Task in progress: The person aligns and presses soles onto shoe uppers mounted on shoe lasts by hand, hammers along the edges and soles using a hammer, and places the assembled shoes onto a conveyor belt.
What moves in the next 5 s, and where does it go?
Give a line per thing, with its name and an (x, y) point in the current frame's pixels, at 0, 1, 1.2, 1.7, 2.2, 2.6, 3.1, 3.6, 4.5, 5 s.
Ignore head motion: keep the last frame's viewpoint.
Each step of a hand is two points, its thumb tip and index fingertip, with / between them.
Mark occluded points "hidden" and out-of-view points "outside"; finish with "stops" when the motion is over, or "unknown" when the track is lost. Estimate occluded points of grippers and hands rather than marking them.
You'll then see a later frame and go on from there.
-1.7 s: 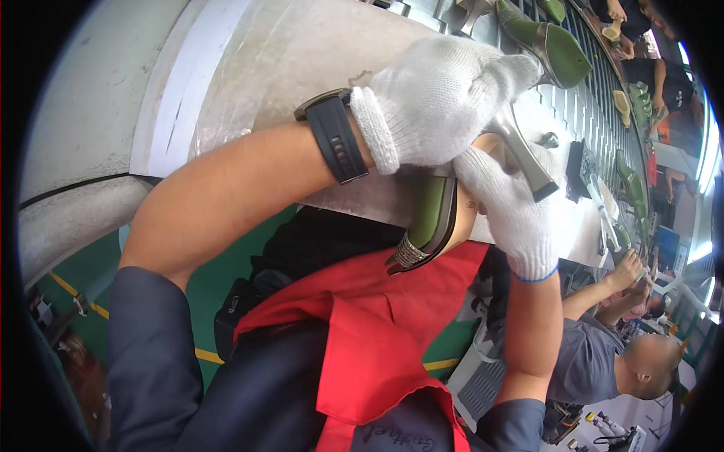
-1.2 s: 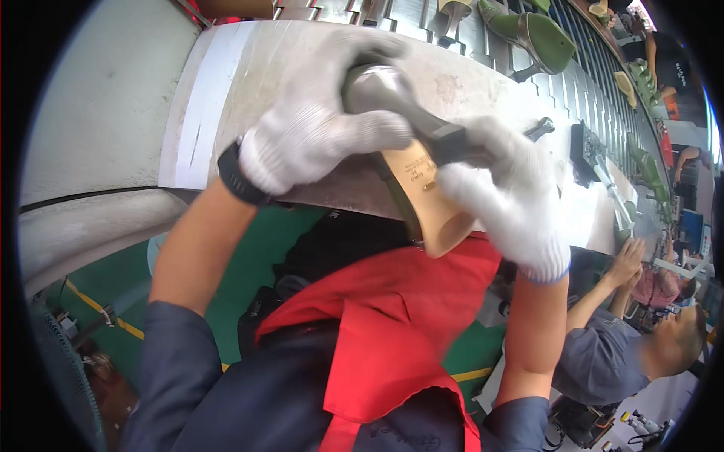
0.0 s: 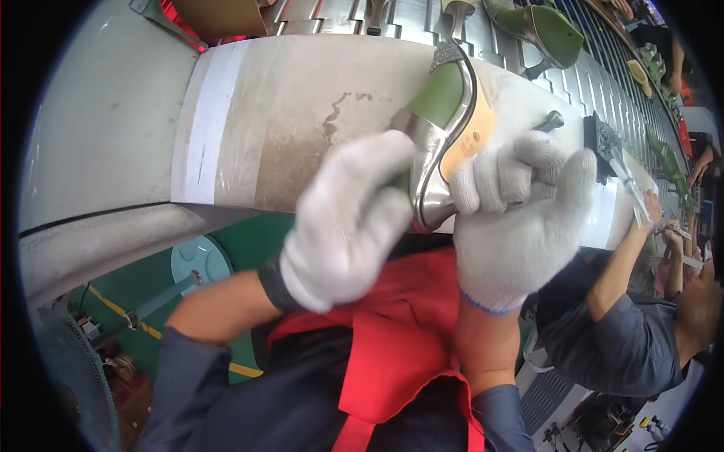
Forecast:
silver high-heeled sandal on green last: (447, 141) (454, 114) (429, 123) (458, 155) (461, 161) (462, 169) (467, 166) (419, 165) (446, 160) (449, 160)
cobbler's hammer: (549, 123) (549, 123) (549, 123) (549, 123) (549, 123) (549, 123) (549, 123) (538, 150) (556, 181) (584, 118)
left hand: (411, 203)/(398, 134) (474, 70)/(468, 77) (441, 66)/(435, 79) (458, 110)/(466, 91) (464, 121)/(460, 106) (473, 121)/(472, 111) (465, 126)/(462, 106) (451, 148)/(453, 103) (431, 163)/(480, 121) (423, 172)/(481, 120)
right hand: (594, 165)/(532, 134) (559, 201)/(526, 147) (531, 200)/(501, 143) (450, 202)/(448, 162) (427, 205)/(434, 177) (461, 195)/(454, 151) (439, 189)/(443, 171) (540, 172)/(547, 134) (517, 197)/(487, 177) (521, 192)/(515, 157)

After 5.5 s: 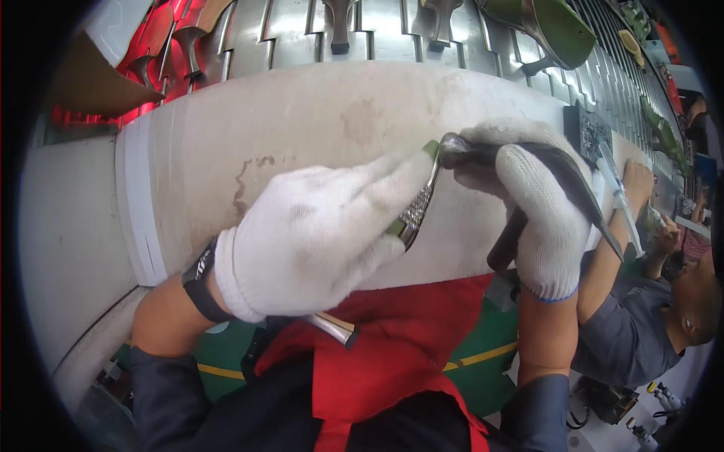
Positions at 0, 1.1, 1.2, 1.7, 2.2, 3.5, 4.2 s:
silver high-heeled sandal on green last: (379, 237) (354, 248) (351, 254) (347, 241) (345, 242) (346, 345) (297, 248)
cobbler's hammer: (532, 164) (362, 352) (357, 362) (394, 375) (475, 356) outside (441, 343)
left hand: (371, 238)/(427, 158) (387, 212)/(396, 160) (388, 219)/(397, 165) (381, 191)/(385, 165) (391, 238)/(394, 162) (450, 355)/(520, 345) (341, 273)/(342, 266)
right hand: (502, 161)/(482, 132) (345, 319)/(351, 290) (343, 327)/(343, 299) (372, 318)/(387, 307) (440, 310)/(461, 274) outside (417, 320)/(411, 294)

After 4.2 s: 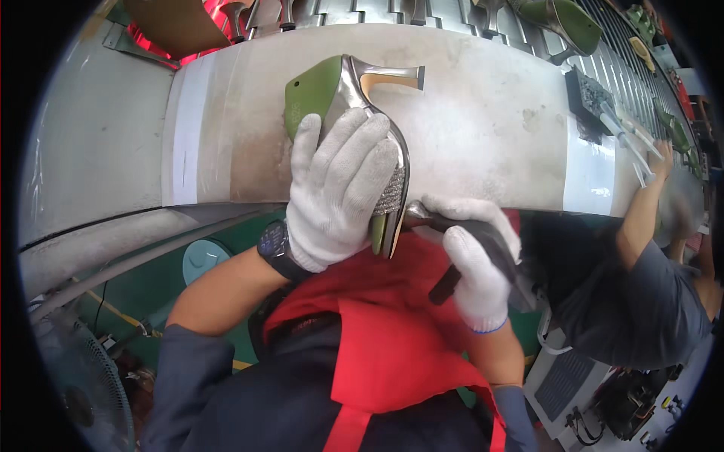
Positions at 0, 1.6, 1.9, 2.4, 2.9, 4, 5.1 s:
silver high-heeled sandal on green last: (351, 136) (350, 137) (345, 133) (352, 141) (349, 135) (246, 94) outside
cobbler's hammer: (481, 240) (491, 225) (504, 163) (458, 68) (474, 102) (463, 104) (464, 101)
tan sole with silver heel: (489, 14) (489, 14) (489, 14) (489, 14) (489, 14) (489, 14) (498, 2)
left hand: (383, 178)/(392, 141) (381, 187)/(389, 169) (390, 191)/(388, 193) (407, 206)/(403, 213) (403, 197)/(392, 211) (160, 143)/(194, 94) (432, 111)/(432, 84)
right hand: (455, 227)/(448, 202) (436, 229)/(456, 193) (450, 164)/(447, 154) (414, 79)/(409, 85) (429, 121)/(421, 118) (469, 120)/(454, 76) (500, 19)/(502, 19)

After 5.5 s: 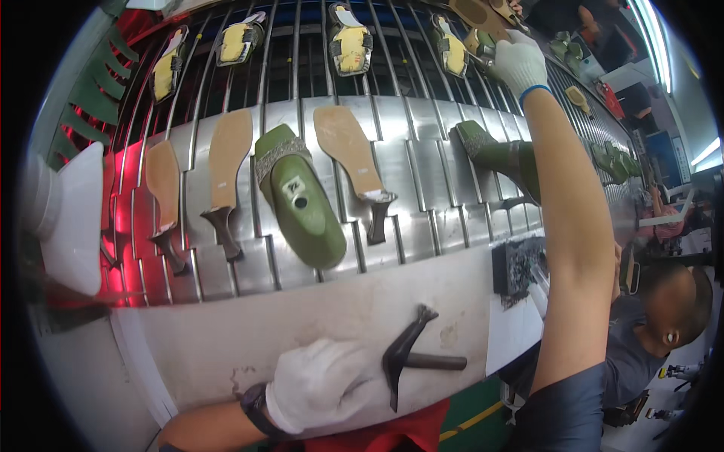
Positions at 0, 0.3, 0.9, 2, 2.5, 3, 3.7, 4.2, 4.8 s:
silver shoe upper on green last: (450, 47) (450, 32) (476, 185) (238, 359) (234, 377) (234, 374) (228, 366) (227, 366) outside
tan sole with silver heel: (481, 18) (492, 33) (557, 158) (304, 387) (302, 372) (300, 377) (360, 444) (355, 395) (392, 423)
left hand: (365, 376)/(371, 354) (372, 390)/(372, 362) (341, 381)/(345, 398) (180, 332)/(212, 305) (182, 348)/(207, 323) (179, 346)/(211, 315) (167, 340)/(204, 316) (160, 357)/(213, 311) outside/(213, 409)
right hand: (499, 38)/(500, 30) (440, 48)/(469, 35) (539, 225)/(505, 172) (317, 401)/(310, 407) (318, 398)/(327, 411) (320, 400)/(321, 403) (366, 449)/(353, 435) (349, 391)/(346, 376) (384, 430)/(372, 409)

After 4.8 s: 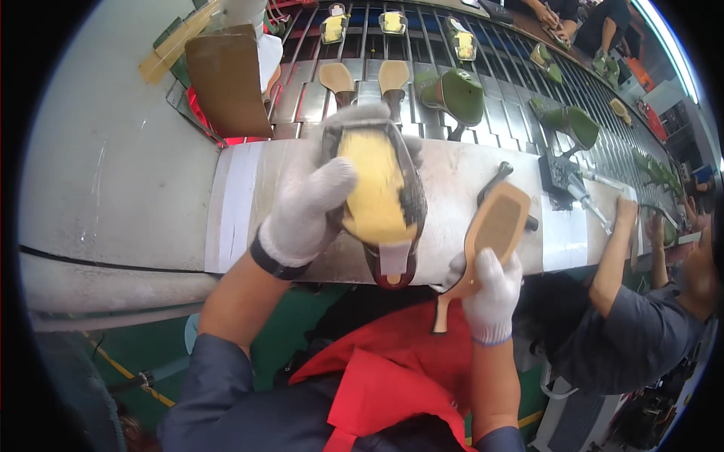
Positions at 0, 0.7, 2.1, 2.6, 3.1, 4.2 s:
silver shoe upper on green last: (381, 198) (373, 243) (394, 230) (417, 244) (351, 244) (331, 243)
tan sole with silver heel: (489, 243) (418, 293) (446, 262) (469, 256) (372, 314) (294, 269)
left hand: (355, 167)/(385, 112) (409, 301)/(436, 197) (382, 115)/(457, 149) (449, 160)/(475, 139) (316, 208)/(357, 201) (270, 173)/(269, 164)
right hand: (482, 247)/(470, 237) (422, 309)/(387, 309) (464, 258)/(424, 249) (485, 247)/(449, 227) (402, 326)/(381, 315) (334, 299)/(343, 291)

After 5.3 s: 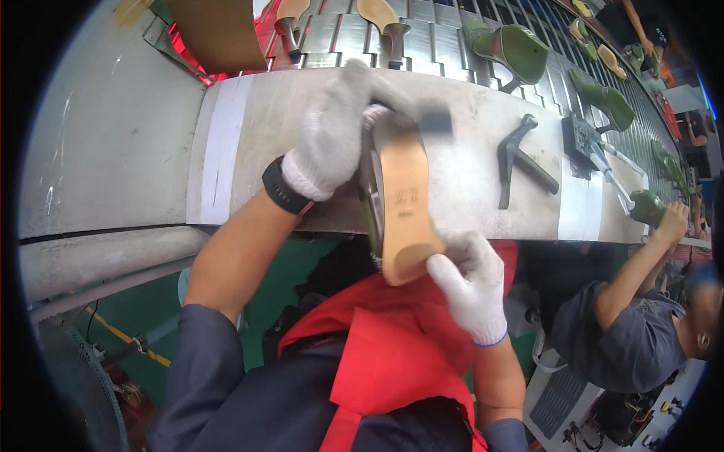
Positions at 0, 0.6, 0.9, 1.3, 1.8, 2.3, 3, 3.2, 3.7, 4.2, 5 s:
silver shoe upper on green last: (376, 192) (361, 182) (358, 181) (360, 186) (376, 190) (388, 194) (374, 182) (382, 153) (391, 165) stops
tan sole with silver heel: (407, 198) (378, 212) (373, 212) (385, 194) (403, 190) (418, 186) (400, 182) (390, 183) (391, 201) (372, 218) (385, 215)
left hand: (358, 70)/(399, 94) (325, 92)/(405, 144) (320, 95)/(404, 145) (382, 68)/(418, 107) (405, 74)/(426, 96) (419, 72)/(436, 92) (386, 117)/(388, 79) (355, 212)/(346, 140) (364, 223)/(372, 163) (381, 235)/(373, 168) (390, 228)/(381, 174)
right hand: (433, 251)/(447, 219) (396, 238)/(390, 207) (397, 238)/(387, 196) (395, 178)/(388, 135) (410, 171)/(419, 164) (401, 169)/(417, 138) (415, 151)/(414, 132) (402, 191)/(412, 130) (392, 205)/(399, 132) (386, 199)/(395, 138) (422, 188)/(408, 133)

